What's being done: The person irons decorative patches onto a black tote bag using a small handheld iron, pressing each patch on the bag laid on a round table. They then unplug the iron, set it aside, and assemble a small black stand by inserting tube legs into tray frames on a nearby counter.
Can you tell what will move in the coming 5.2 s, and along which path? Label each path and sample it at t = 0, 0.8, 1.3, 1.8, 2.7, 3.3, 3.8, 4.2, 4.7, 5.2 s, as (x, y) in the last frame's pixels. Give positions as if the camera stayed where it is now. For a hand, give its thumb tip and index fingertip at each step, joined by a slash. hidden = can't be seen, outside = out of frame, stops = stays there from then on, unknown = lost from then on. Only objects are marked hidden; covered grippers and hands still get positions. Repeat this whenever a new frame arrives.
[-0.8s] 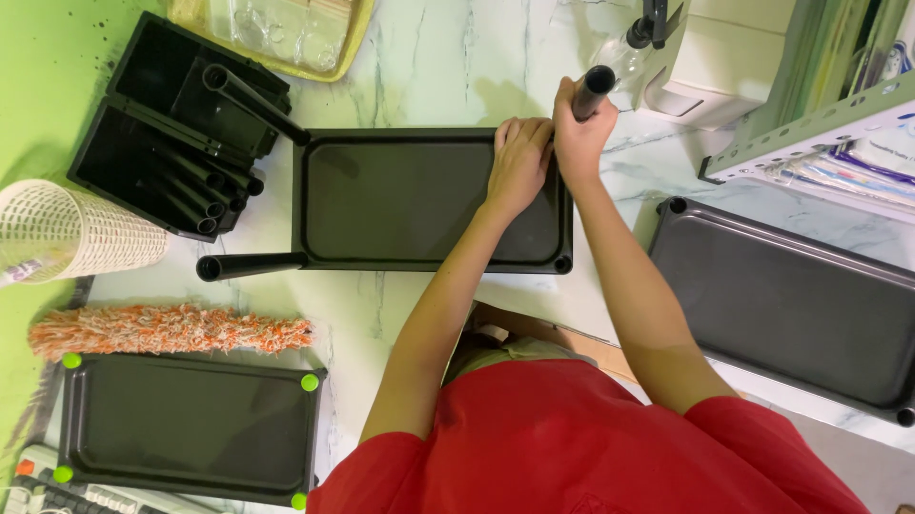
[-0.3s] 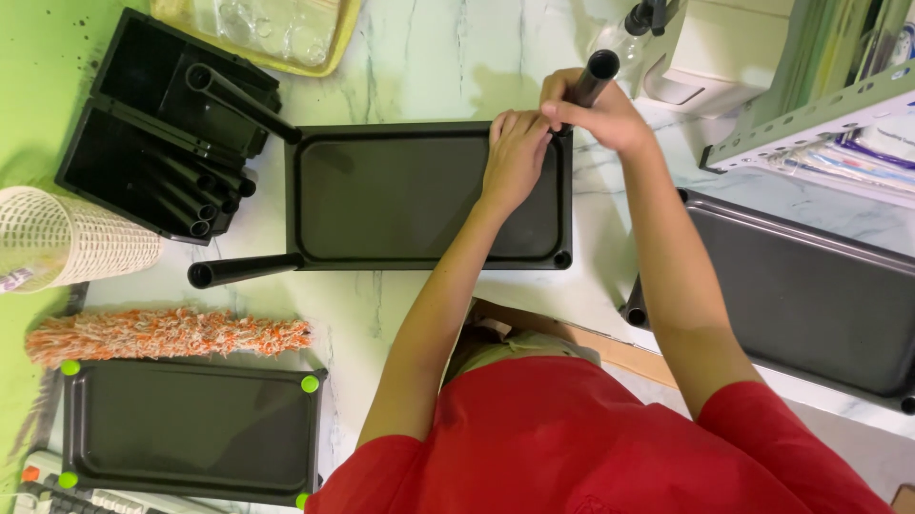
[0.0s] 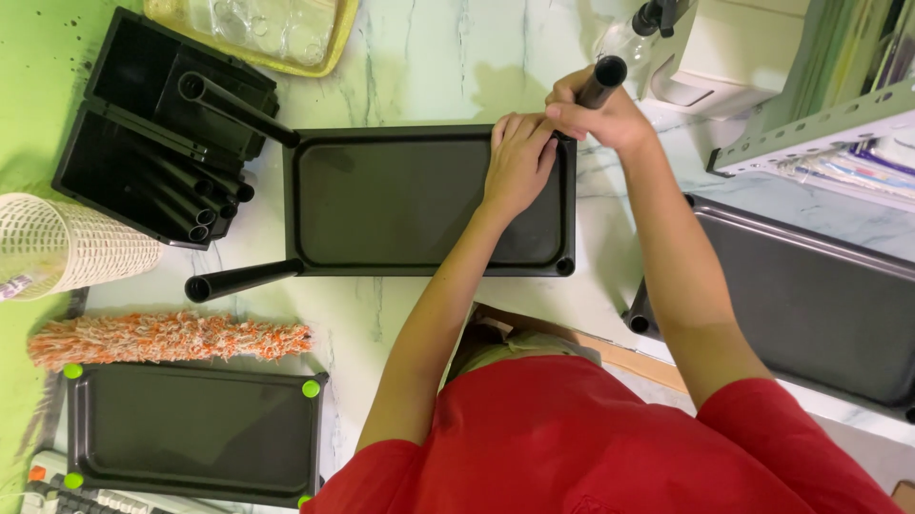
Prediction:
black tube leg: (216, 177) (216, 177) (216, 177) (216, 177) (216, 177) (216, 177) (209, 186) (223, 217) (433, 238) (597, 251)
left hand: (554, 144)/(557, 118) (563, 145)/(557, 130) (549, 144)/(557, 122) (557, 146)/(556, 131) (548, 149)/(551, 121) (341, 262)/(338, 239) (279, 331)/(269, 309) (308, 295)/(267, 266) (441, 256)/(427, 231) (574, 292)/(573, 264)
right hand: (549, 113)/(587, 117) (549, 124)/(582, 129) (554, 94)/(573, 117) (547, 102)/(563, 122) (554, 97)/(583, 80) (400, 232)/(392, 220) (248, 202)/(226, 189) (239, 229)/(215, 211) (411, 259)/(409, 232) (584, 231)/(596, 245)

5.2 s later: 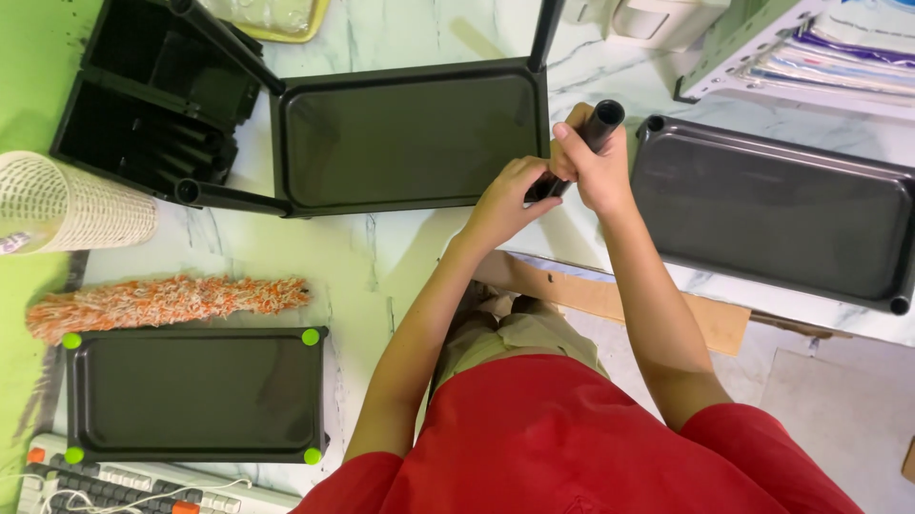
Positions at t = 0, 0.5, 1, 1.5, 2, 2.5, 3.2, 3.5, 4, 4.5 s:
black tube leg: (575, 151) (542, 180) (551, 183) stops
left hand: (558, 202)/(555, 174) (546, 200)/(540, 169) (544, 201)/(542, 178) (547, 198)/(540, 176) (546, 201)/(539, 178) (543, 203)/(539, 172) (539, 202)/(537, 173) (539, 200)/(537, 173) (540, 201)/(534, 180) (543, 215)/(527, 188)
right hand: (559, 128)/(572, 142) (517, 182)/(534, 183) (534, 193)/(548, 189) (536, 171)/(546, 179) (529, 181)/(545, 189) (532, 168)/(543, 181) (535, 165)/(552, 184) (535, 156)/(550, 180) (533, 162)/(550, 182) (528, 171)/(542, 172)

